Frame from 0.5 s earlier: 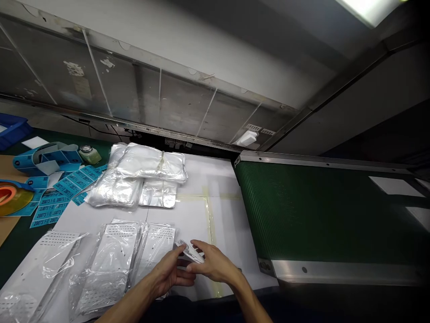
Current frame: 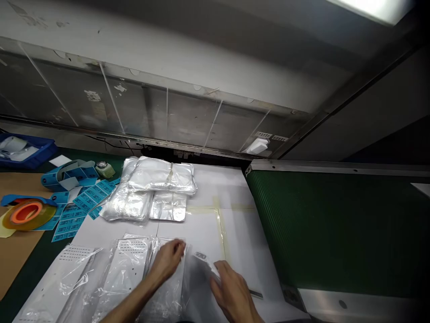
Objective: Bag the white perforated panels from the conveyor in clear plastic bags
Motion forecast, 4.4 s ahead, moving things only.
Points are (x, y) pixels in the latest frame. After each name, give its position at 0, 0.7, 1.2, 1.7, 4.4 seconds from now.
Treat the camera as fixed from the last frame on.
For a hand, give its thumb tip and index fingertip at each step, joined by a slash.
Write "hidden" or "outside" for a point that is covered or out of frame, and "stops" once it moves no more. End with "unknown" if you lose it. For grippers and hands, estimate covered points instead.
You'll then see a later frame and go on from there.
white perforated panel stack: (203, 274) (212, 267) (224, 260) (209, 224) (181, 287)
clear plastic bag: (169, 206) (169, 206) (170, 206) (168, 206) (194, 235)
left hand: (186, 240)/(188, 250) (182, 217)/(178, 215) (179, 209)/(177, 209) (163, 190)/(162, 192) (166, 263)/(170, 256)
right hand: (216, 279)/(212, 277) (222, 270)/(220, 269) (235, 261)/(232, 257) (220, 225)/(223, 220) (214, 265)/(213, 252)

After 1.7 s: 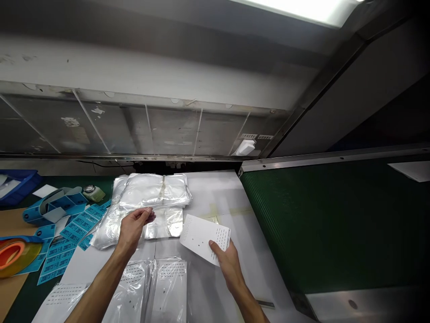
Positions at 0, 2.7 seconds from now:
white perforated panel stack: (204, 239) (177, 320)
clear plastic bag: (161, 224) (190, 253)
left hand: (151, 209)/(152, 211) (159, 294)/(165, 282)
right hand: (214, 238)/(219, 231) (211, 288)/(209, 271)

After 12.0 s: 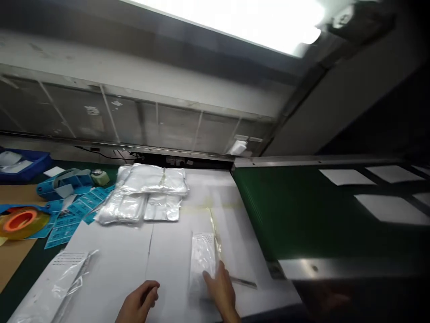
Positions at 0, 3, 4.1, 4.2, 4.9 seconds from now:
white perforated panel stack: (202, 264) (124, 260) stops
clear plastic bag: (203, 258) (126, 258) stops
clear plastic bag: (163, 208) (181, 196) (134, 230) (131, 231) (160, 231)
left hand: (153, 278)/(157, 281) (184, 199)/(183, 204) unknown

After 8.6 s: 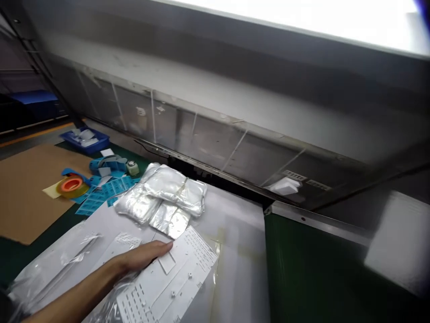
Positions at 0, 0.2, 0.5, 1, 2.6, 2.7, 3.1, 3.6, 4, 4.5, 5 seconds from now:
clear plastic bag: (114, 301) outside outside outside (120, 255) (122, 255) (131, 259) (118, 299) outside outside (100, 302)
white perforated panel: (169, 280) (151, 316) outside outside (68, 301) (69, 302) (78, 312) outside outside (124, 294) (132, 278)
white perforated panel: hidden outside outside outside (22, 305) (23, 306) (61, 310) outside outside (89, 322) (81, 316)
left hand: (177, 241)/(179, 263) (181, 264)/(179, 287) (151, 291)/outside (115, 275)/(123, 297) unknown

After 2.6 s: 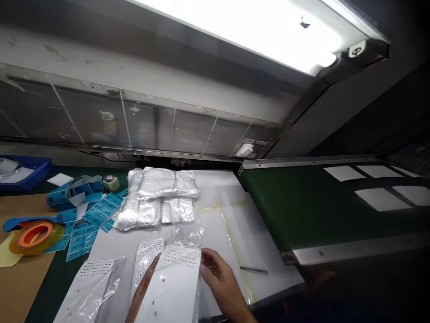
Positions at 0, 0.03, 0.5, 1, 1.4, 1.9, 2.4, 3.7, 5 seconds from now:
clear plastic bag: (185, 239) (186, 238) (185, 243) (195, 269) (205, 294) (202, 285) (206, 259) (166, 316) (271, 238)
white perforated panel: (172, 287) (174, 287) (173, 298) (185, 314) outside (209, 251) (215, 235) (149, 303) hidden
white perforated panel: (172, 285) (174, 285) (172, 296) (185, 312) outside (209, 249) (215, 233) (149, 301) hidden
right hand: (207, 266)/(203, 255) (205, 265)/(201, 255) (207, 299)/(212, 312) unknown

